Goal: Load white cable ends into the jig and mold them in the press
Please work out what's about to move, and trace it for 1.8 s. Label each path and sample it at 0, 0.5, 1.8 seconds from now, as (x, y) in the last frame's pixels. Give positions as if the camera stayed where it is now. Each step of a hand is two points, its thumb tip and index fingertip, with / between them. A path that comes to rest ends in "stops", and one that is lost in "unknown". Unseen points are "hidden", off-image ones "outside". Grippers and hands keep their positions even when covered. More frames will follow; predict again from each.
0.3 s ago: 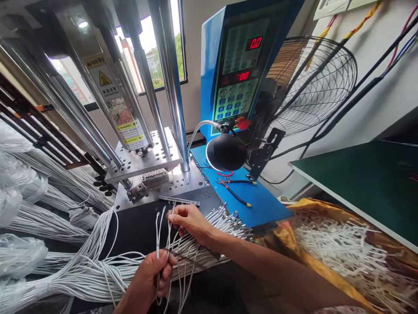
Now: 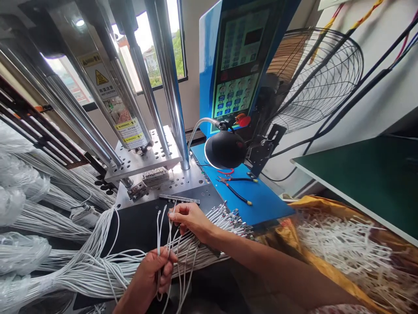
small bunch of white cables: (166, 242) (167, 243) (183, 253)
dark metal jig bar: (214, 250) (214, 250) (190, 229)
left hand: (169, 248)/(176, 261) (170, 250)/(176, 262) (135, 203)/(131, 197)
right hand: (169, 215)/(177, 220) (173, 216)/(180, 222) (209, 250)/(198, 240)

